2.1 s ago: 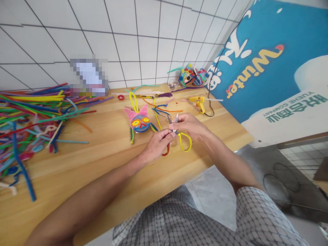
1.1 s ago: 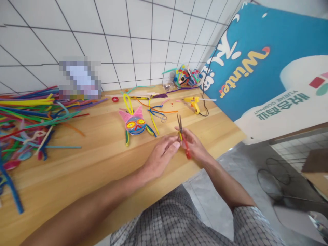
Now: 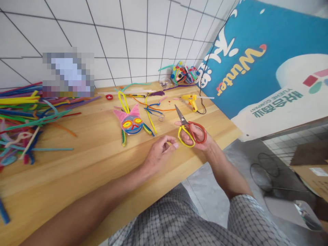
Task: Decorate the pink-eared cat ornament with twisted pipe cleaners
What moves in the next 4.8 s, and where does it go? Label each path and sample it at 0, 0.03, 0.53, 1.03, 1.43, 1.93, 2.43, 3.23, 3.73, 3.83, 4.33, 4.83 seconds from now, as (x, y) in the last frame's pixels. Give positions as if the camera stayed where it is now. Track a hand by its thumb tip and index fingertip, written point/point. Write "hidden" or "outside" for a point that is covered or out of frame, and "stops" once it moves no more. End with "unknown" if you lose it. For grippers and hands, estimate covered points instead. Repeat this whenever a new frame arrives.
scissors with red and yellow handles: (187, 127) (186, 128) (184, 132) (175, 139) (194, 122) (191, 123) stops
left hand: (177, 144)/(176, 144) (178, 144)/(176, 142) (170, 137)/(169, 146) (178, 141)/(171, 152) (178, 138)/(171, 145) (172, 138)/(170, 132) (172, 147)/(177, 146) (174, 149)/(178, 155) (175, 151)/(178, 157) stops
right hand: (190, 124)/(174, 125) (189, 125)/(172, 127) (187, 131)/(170, 128) (172, 148)/(166, 135) (194, 126)/(191, 118) (169, 142)/(164, 140) (175, 120)/(174, 123) (171, 101)/(170, 102) (171, 102)/(170, 104) (171, 99)/(170, 101) (170, 99)/(168, 101) (171, 102)/(170, 104)

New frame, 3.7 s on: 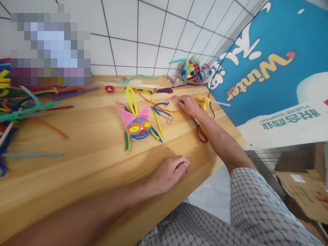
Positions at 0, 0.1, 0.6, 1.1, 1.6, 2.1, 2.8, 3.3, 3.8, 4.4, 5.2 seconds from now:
right hand: (179, 102)/(177, 104) (179, 99)/(178, 101) (179, 99)/(176, 101) (179, 102)/(177, 103) (182, 99)/(180, 100) (184, 80)/(181, 82) (196, 65)/(196, 62) (281, 57)/(260, 67) (258, 139)/(257, 144) (232, 140)/(226, 143) (172, 101)/(170, 104)

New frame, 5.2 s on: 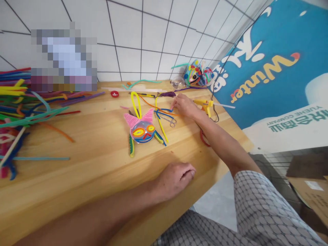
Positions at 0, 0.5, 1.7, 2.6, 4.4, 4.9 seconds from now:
right hand: (176, 104)/(173, 107) (173, 101)/(171, 103) (214, 70)/(214, 84) (193, 89)/(189, 89) (187, 90)/(185, 89) unknown

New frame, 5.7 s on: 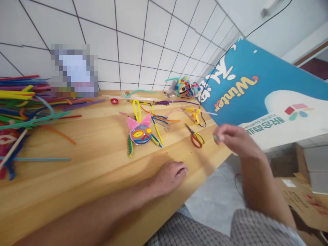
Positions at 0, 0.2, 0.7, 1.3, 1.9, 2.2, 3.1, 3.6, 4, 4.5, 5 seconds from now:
tiny green pipe cleaner snippet: hidden hidden (178, 157) (178, 157) (178, 157) (178, 157) (178, 157) (178, 157) (143, 158) hidden hidden
small gray-green scrap: (217, 139) (234, 183) hidden hidden hidden hidden hidden hidden hidden hidden hidden
left hand: (184, 170)/(187, 176) (184, 171)/(186, 176) (185, 170)/(186, 176) (180, 170)/(178, 173) (171, 170)/(190, 159) (135, 171)/(146, 156) (136, 144)/(131, 128) (138, 143)/(133, 130) (135, 144)/(133, 130) (134, 144)/(132, 130) (138, 145)/(132, 128)
right hand: (214, 134)/(219, 137) (232, 179)/(233, 182) (202, 152)/(200, 152) (161, 154)/(163, 152) (161, 154)/(166, 155) (172, 139)/(170, 141) (151, 141)/(153, 128) (150, 142)/(151, 130) (143, 157)/(145, 158) unknown

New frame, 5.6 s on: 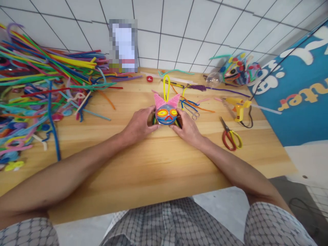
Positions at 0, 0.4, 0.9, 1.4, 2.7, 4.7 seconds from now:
pink-eared cat ornament: (167, 113) (162, 107) (158, 97) (158, 96) (158, 95) (157, 98)
left hand: (159, 125)/(160, 110) (156, 118)/(157, 107) (153, 108)/(153, 94) (154, 107)/(153, 92) (155, 106)/(153, 94) (157, 115)/(153, 110)
right hand: (171, 126)/(173, 109) (168, 121)/(169, 103) (162, 110)/(165, 93) (163, 108)/(165, 95) (162, 106)/(164, 95) (170, 149)/(165, 135)

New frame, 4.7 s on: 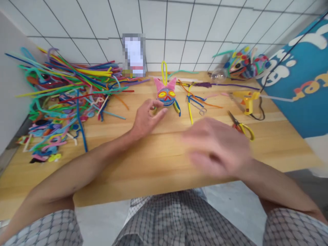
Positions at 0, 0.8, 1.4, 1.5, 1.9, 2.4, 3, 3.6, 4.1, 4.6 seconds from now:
left hand: (166, 110)/(163, 106) (165, 106)/(162, 96) (165, 105)/(161, 92) (165, 105)/(161, 93) (165, 105)/(161, 93) (165, 105)/(162, 92) (157, 95)/(152, 85) (115, 90)/(113, 79) (112, 85)/(114, 86) (114, 84)/(115, 86)
right hand: (181, 135)/(176, 125) (170, 105)/(172, 93) (172, 104)/(173, 93) (172, 104)/(173, 93) (172, 104)/(172, 93) (172, 104)/(173, 94) (175, 101)/(179, 89) (175, 107)/(177, 113) (136, 111)/(140, 114) (123, 95)/(126, 97)

